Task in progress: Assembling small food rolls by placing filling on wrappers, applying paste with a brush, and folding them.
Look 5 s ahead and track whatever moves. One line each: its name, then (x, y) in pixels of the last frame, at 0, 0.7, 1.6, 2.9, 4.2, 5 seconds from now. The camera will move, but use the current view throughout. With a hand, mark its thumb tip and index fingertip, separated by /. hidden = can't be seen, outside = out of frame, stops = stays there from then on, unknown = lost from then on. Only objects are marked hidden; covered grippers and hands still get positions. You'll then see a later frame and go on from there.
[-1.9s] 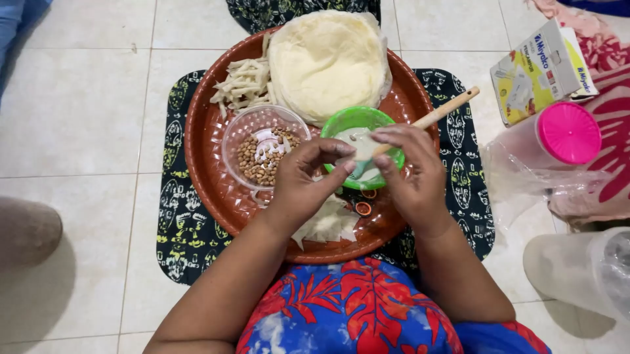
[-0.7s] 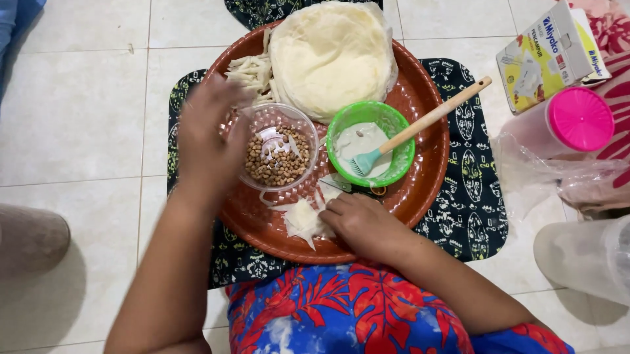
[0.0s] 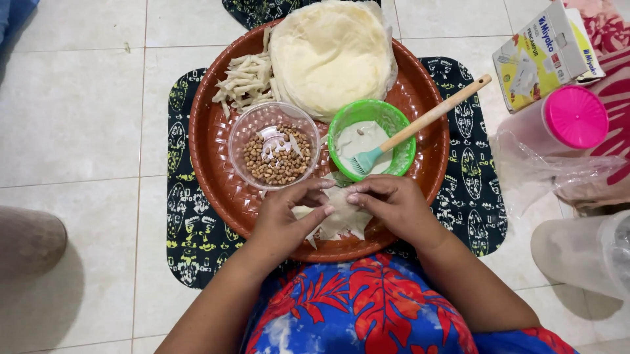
small pastry wrapper piece: (340, 202) hidden (237, 167) (317, 159) (337, 166) (341, 166)
left hand: (328, 212)/(327, 187) (325, 215)/(323, 207) (226, 174)/(232, 163) (309, 167)/(314, 150) (339, 185)/(337, 158) (344, 180)/(342, 158)
right hand: (352, 202)/(350, 194) (362, 179)/(362, 163) (273, 139)/(264, 146) (330, 167)/(326, 170) (354, 172)/(349, 171) (356, 180)/(356, 178)

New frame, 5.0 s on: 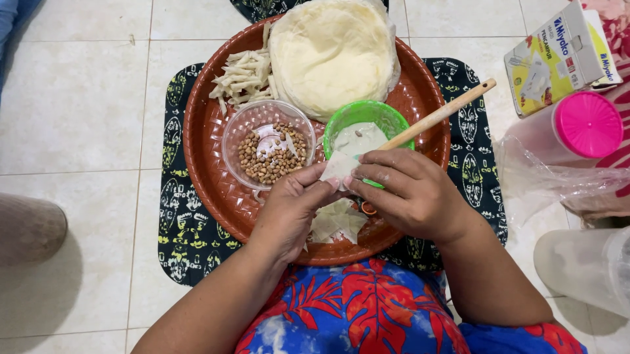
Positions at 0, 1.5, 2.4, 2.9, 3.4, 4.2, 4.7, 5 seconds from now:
small pastry wrapper piece: (340, 170) (344, 162) (349, 170) (351, 171) (349, 177) (351, 182) (360, 183) (355, 188)
left hand: (342, 184)/(342, 162) (343, 183)/(337, 149) (342, 186)/(345, 151) (340, 184)/(346, 149) (341, 179)/(350, 139) (350, 189)/(355, 145) (347, 201)/(351, 156) (353, 200)/(356, 144)
right hand: (353, 185)/(354, 183) (356, 180)/(354, 174) (364, 184)/(362, 181) (362, 175)/(361, 177) (360, 177)/(362, 176) (361, 177)/(358, 170) (385, 168)/(369, 145) (365, 189)/(364, 181)

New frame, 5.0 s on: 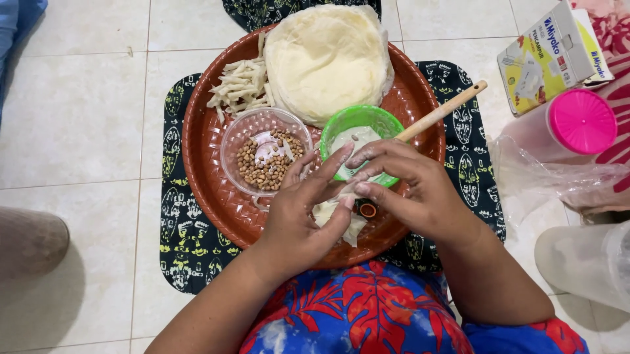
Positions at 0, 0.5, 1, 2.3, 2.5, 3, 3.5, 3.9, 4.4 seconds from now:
wooden-handled teal silicone brush: (418, 127) (418, 127) (418, 127) (433, 138) (466, 151) (484, 169) (485, 172) (464, 178) (466, 132)
small pastry wrapper piece: (348, 191) (347, 191) (342, 162) (334, 144) (336, 144) (344, 150) stops
left hand: (347, 203)/(347, 147) (343, 199)/(330, 138) (344, 178)/(343, 166) (338, 153)/(326, 132) (336, 157)/(328, 132) (342, 162)/(336, 132) (340, 162)/(340, 138) (338, 159)/(339, 137) (339, 163)/(335, 135)
right hand: (358, 192)/(357, 184) (365, 196)/(360, 184) (358, 174)/(358, 165) (421, 143)/(443, 122) (453, 155)/(495, 139) (466, 176)/(522, 157) (465, 175)/(517, 160) (437, 185)/(485, 173) (454, 139)/(492, 115)

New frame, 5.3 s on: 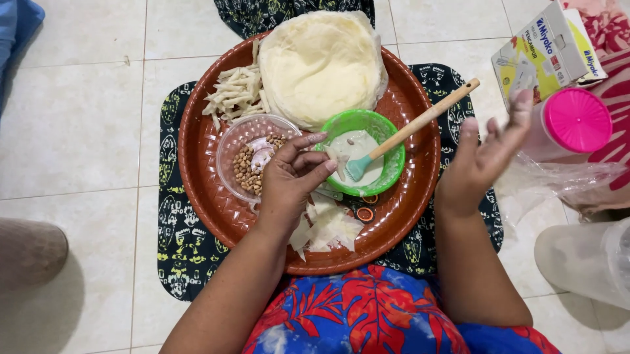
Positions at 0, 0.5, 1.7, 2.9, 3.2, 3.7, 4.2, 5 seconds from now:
small pastry wrapper piece: (337, 160) (339, 159) (337, 166) (340, 170) (337, 169) (335, 165) (336, 166) (219, 81)
left hand: (336, 166)/(322, 136) (337, 169)/(321, 137) (344, 177)/(326, 137) (346, 181)/(333, 142) (343, 176)/(329, 140) (339, 172)/(323, 136) (341, 173)/(324, 136) (220, 88)/(218, 76)
right hand: (473, 114)/(521, 93) (352, 161)/(350, 152) (347, 171)/(344, 168) (349, 171)/(351, 168) (350, 168)/(352, 168) (346, 165)/(346, 166) (348, 165)/(348, 172) (370, 171)/(363, 165)

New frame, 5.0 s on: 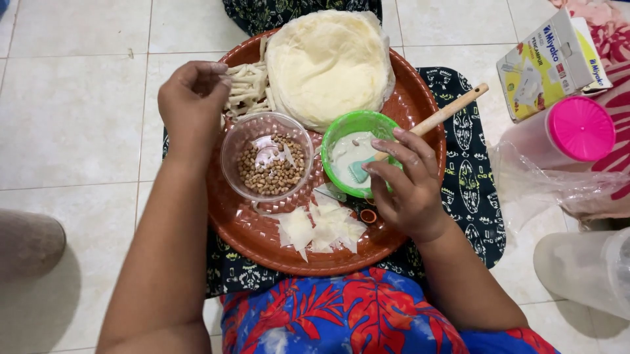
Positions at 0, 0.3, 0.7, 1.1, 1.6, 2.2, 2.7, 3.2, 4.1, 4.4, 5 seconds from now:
small pastry wrapper piece: hidden hidden hidden hidden hidden hidden (340, 209) (338, 196) (317, 227) stops
left hand: (226, 84)/(224, 72) (207, 91)/(217, 78) (288, 199)/(298, 185) (322, 218)/(327, 209) (321, 207)/(328, 201) (321, 211)/(328, 204) (335, 209)/(338, 200) (310, 192)/(324, 191) (310, 231)/(314, 219) stops
right hand: (375, 171)/(368, 165) (372, 174)/(366, 167) (367, 173)/(375, 167) (384, 161)/(364, 155) (373, 161)/(362, 156) (372, 163)/(361, 157) (368, 180)/(363, 164) (356, 203)/(354, 168) (295, 137)/(294, 139) (273, 139)/(270, 142) (263, 149)/(268, 151)

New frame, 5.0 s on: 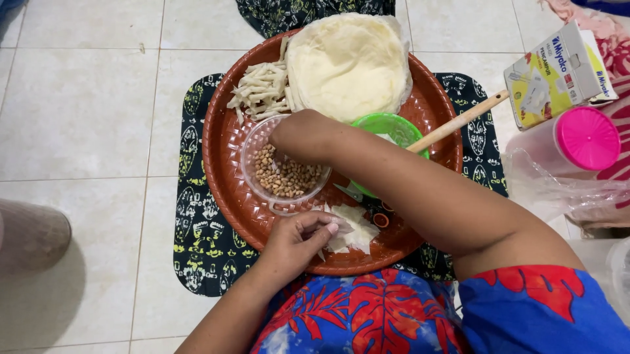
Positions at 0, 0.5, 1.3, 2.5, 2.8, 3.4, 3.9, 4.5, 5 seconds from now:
small pastry wrapper piece: (340, 227) (325, 171) (368, 167) (379, 183) (377, 180) (380, 184) (379, 181) (382, 186) (384, 182)
left hand: (332, 231)/(337, 220) (314, 171)/(319, 160) (358, 177)/(357, 156) (378, 195)/(377, 157) (371, 189)/(362, 146) (371, 194)/(366, 154) (368, 184)/(370, 147) (372, 188)/(374, 150) (374, 184)/(376, 146)
right hand: (287, 146)/(291, 149) (343, 150)/(341, 143) (384, 175)/(382, 181) (392, 193)/(391, 188) (394, 181)/(389, 183) (401, 186)/(395, 184) (400, 184)/(396, 180) (398, 189)/(396, 185) (396, 183)/(395, 174)

